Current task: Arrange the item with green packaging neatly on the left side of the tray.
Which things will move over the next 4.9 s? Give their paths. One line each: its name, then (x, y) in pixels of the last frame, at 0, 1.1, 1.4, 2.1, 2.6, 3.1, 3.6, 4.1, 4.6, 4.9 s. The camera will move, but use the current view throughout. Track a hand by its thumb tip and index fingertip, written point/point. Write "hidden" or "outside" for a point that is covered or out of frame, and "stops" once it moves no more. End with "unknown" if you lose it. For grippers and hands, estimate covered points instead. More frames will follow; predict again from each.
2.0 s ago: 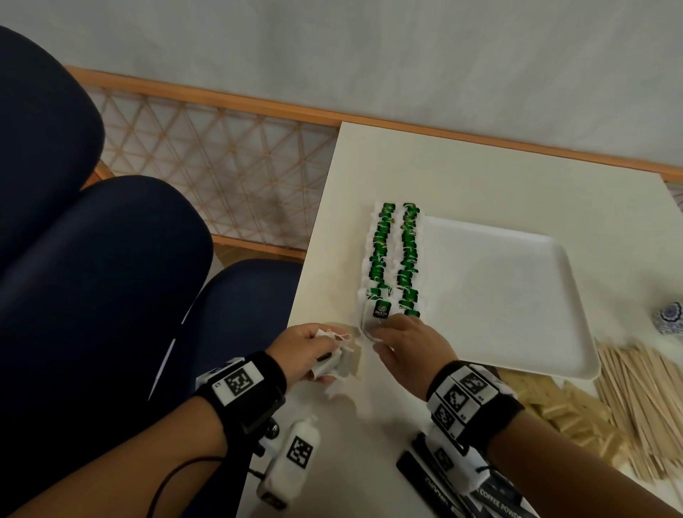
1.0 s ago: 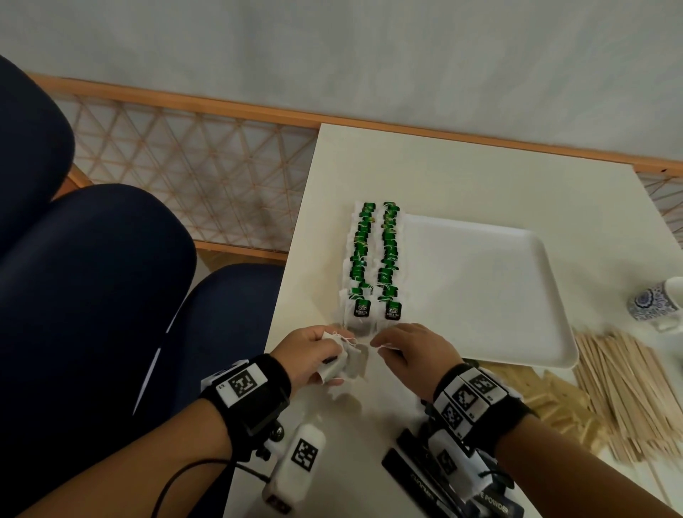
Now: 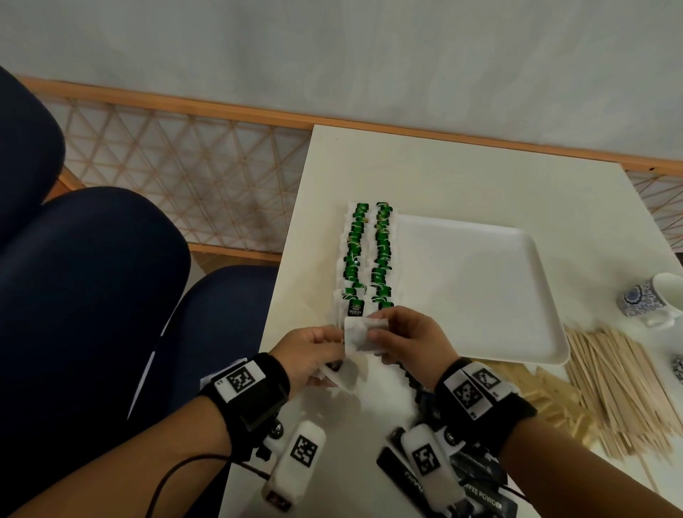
bunch of green-tagged tea bags: (343, 371) (330, 361) (315, 368) (345, 367) (278, 348) (295, 357) (304, 384) (334, 371) (335, 353) hidden
green-tagged tea bag: (362, 333) (360, 335) (359, 364) (365, 334) (358, 320) (357, 324) (361, 320) stops
green-tagged tea bag: hidden hidden hidden hidden (344, 364) (344, 364) (342, 349) (358, 344) (393, 328) (389, 331)
left hand: (347, 353)/(353, 339) (336, 348)/(353, 341) (322, 348)/(337, 342) (362, 352)/(361, 353) (285, 328)/(297, 321) (303, 335)/(316, 331) (336, 352)/(334, 369) (349, 350)/(348, 357) (341, 335)/(351, 331) (353, 334)/(342, 333)
right hand: (370, 335)/(369, 327) (383, 339)/(363, 333) (394, 364)/(358, 350) (361, 343)/(353, 324) (370, 312)/(351, 310) (367, 320)/(356, 312) (351, 353)/(341, 351) (369, 340)/(373, 311) (400, 326)/(401, 332) (383, 337)/(394, 331)

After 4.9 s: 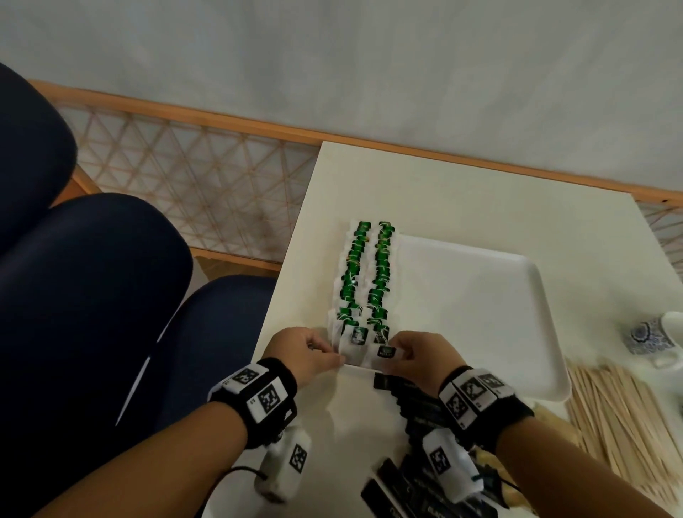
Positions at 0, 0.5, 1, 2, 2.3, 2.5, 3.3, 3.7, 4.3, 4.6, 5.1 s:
bunch of green-tagged tea bags: hidden hidden hidden (315, 346) (295, 345) (293, 347) hidden hidden hidden hidden hidden
green-tagged tea bag: (382, 356) (378, 348) (378, 342) hidden hidden hidden hidden hidden hidden hidden hidden
green-tagged tea bag: hidden hidden hidden hidden (315, 351) (308, 359) (349, 337) (343, 346) (383, 332) (364, 341) (349, 343)
left hand: (345, 357)/(333, 355) (352, 350)/(330, 355) (352, 342)/(339, 336) (304, 336)/(319, 326) (286, 341)/(300, 335) (282, 341)/(298, 333) (354, 343)/(357, 356) (361, 355)/(358, 351) (341, 337)/(334, 312) (355, 358)/(331, 314) (337, 348)/(329, 322)
right hand: (376, 361)/(387, 356) (372, 355)/(399, 334) (374, 344)/(390, 315) (348, 354)/(338, 334) (312, 356)/(315, 335) (312, 352)/(321, 348) (354, 337)/(357, 330) (353, 362)/(356, 365) (386, 338)/(386, 340) (369, 351)/(366, 354) (344, 352)/(359, 367)

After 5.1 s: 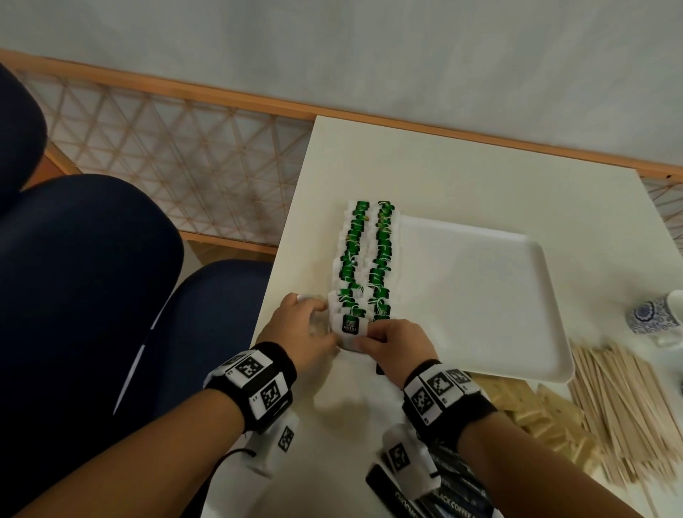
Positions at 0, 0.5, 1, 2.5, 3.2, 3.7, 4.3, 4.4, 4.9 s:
green-tagged tea bag: (350, 330) (354, 326) (353, 335) (384, 337) stops
left hand: (338, 335)/(329, 308) (353, 337)/(333, 314) (335, 317)/(353, 310) (345, 330)/(331, 314) (361, 341)/(334, 303) (351, 339)/(337, 285) (343, 301)/(326, 256) (347, 297)/(336, 253) (348, 255)/(333, 223)
right hand: (345, 339)/(362, 354) (366, 336)/(381, 336) (352, 346)/(342, 325) (395, 323)/(391, 329) (372, 337)/(399, 309) (398, 341)/(388, 303) (404, 303)/(402, 272) (394, 298)/(384, 272) (404, 251)/(405, 233)

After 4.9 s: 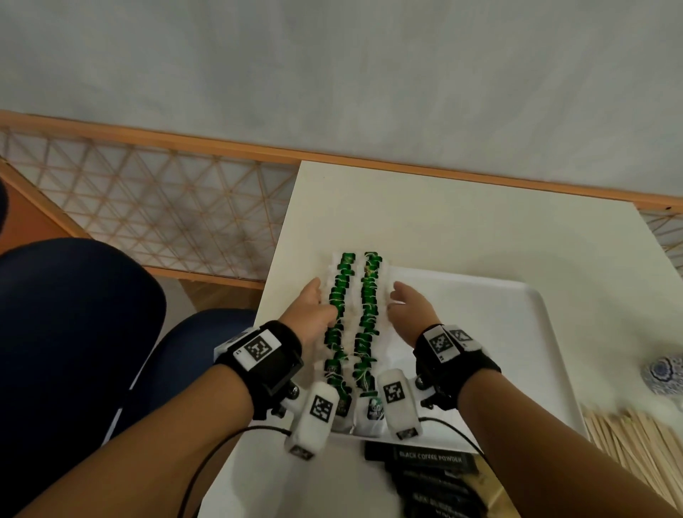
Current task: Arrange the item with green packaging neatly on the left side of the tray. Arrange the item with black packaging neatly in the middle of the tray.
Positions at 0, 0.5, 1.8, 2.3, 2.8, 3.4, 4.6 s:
bunch of black coffee sachets: (429, 481) (429, 481) outside outside outside outside outside
pile of tan sugar packets: (493, 490) (493, 490) (493, 490) (493, 490) (493, 490) (493, 490) (554, 517)
left hand: (330, 320)/(316, 280) (325, 324)/(313, 288) outside/(436, 463) outside/(405, 454) outside/(380, 449) outside/(350, 510) outside/(429, 501)
right hand: (393, 307)/(394, 285) (418, 329)/(407, 301) outside/(443, 498) outside/(439, 494) outside/(446, 467) outside outside/(491, 500)

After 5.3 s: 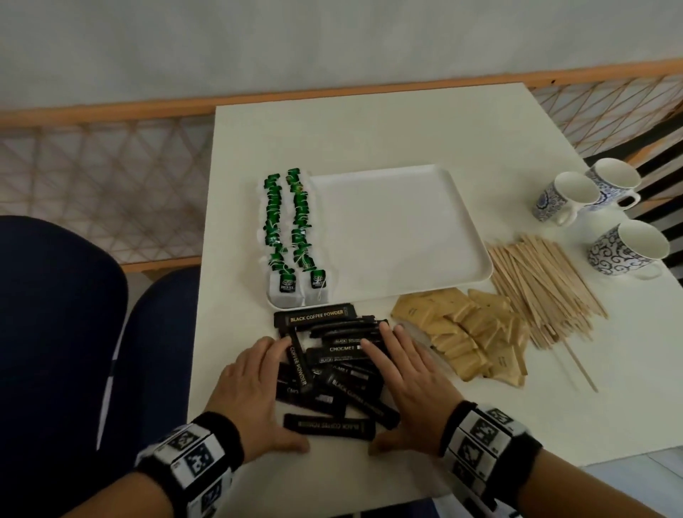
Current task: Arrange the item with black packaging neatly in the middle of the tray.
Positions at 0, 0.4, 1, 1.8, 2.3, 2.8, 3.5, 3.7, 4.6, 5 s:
bunch of black coffee sachets: (333, 371) (326, 371) (332, 371) (332, 369) (331, 368) (331, 359) (320, 360) (309, 357) (316, 339) (345, 300)
left hand: (315, 444)/(285, 328) (295, 386)/(290, 332) (300, 379)/(297, 371) (322, 425)/(306, 337) (326, 413)/(312, 312) (335, 400)/(320, 309) (317, 405)/(302, 310) (305, 415)/(279, 318) (317, 359)/(301, 311) (322, 351)/(293, 311)
right hand: (362, 450)/(367, 337) (364, 420)/(368, 320) (372, 404)/(372, 360) (360, 386)/(353, 342) (348, 456)/(346, 342) (334, 419)/(334, 317) (325, 408)/(326, 323) (322, 405)/(323, 322) (339, 341)/(325, 320) (357, 335)/(354, 313)

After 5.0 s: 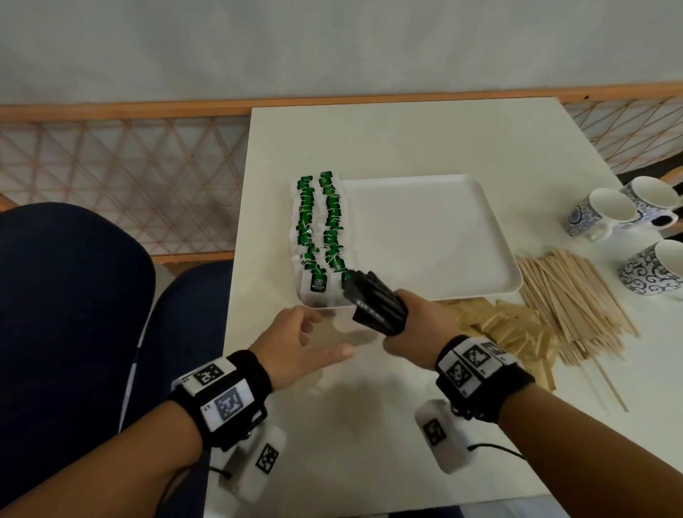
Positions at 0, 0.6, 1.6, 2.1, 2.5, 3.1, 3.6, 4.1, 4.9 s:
bunch of black coffee sachets: (376, 302) (409, 247) (369, 241) (319, 199) (327, 180) (336, 186) (344, 188) (337, 196) (334, 199)
black coffee sachet: hidden hidden (409, 223) (377, 185) (369, 181) (367, 170) (372, 159) stops
black coffee sachet: hidden hidden hidden hidden hidden hidden (374, 173) (366, 186) (371, 189)
left hand: (355, 350)/(325, 310) (441, 239)/(431, 230) (388, 222)/(386, 226) (325, 177)/(335, 185) (338, 162)/(341, 174) (347, 170)/(351, 177) (349, 158)/(353, 173) (348, 180)/(346, 184) (340, 183)/(340, 188)
right hand: (386, 337)/(384, 316) (408, 289)/(402, 272) (431, 231)/(423, 231) (398, 176)/(389, 180) (387, 175)/(385, 176) (373, 163)/(372, 168) (377, 175)/(365, 167) (379, 185)/(372, 181) (393, 180)/(393, 175)

